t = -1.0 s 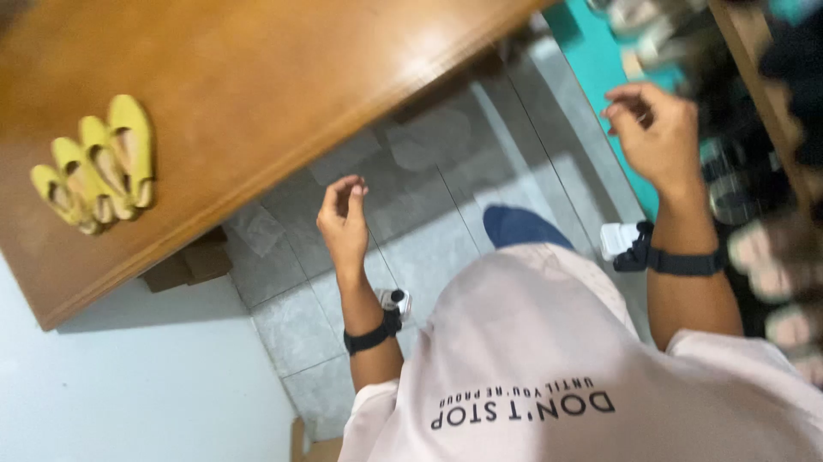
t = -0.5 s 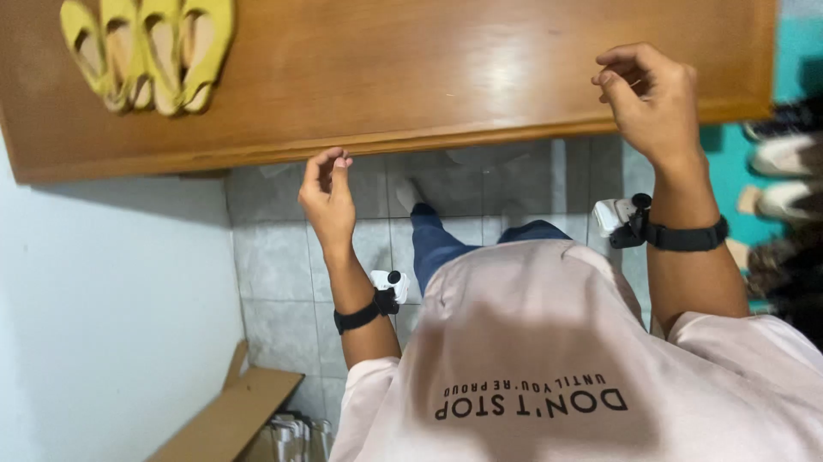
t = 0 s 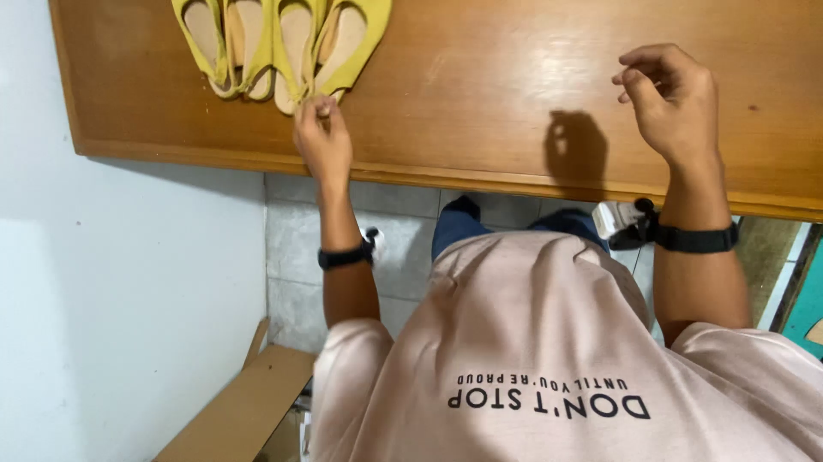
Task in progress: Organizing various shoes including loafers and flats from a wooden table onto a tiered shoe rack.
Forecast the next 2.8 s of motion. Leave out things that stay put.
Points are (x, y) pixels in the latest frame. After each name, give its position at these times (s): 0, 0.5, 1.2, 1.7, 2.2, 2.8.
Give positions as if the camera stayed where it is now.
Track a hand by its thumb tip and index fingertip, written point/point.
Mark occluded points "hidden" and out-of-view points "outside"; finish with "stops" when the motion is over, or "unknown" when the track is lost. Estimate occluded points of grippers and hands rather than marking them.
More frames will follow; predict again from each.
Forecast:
yellow slingback flat: (296, 41) (295, 29) (412, 56) (415, 61) (423, 68) (424, 73)
yellow slingback flat: (350, 38) (350, 35) (461, 45) (463, 53) (477, 64) (476, 63)
left hand: (336, 111)/(332, 104) (320, 79)/(304, 64) (412, 77)/(390, 69) (431, 96)/(397, 85) (407, 109)/(404, 84) (410, 93)/(407, 91)
right hand: (634, 73)/(626, 69) (559, 49)/(554, 42) (517, 76)/(518, 66) (471, 96)/(500, 68) (500, 91)/(507, 85) (457, 85)/(506, 69)

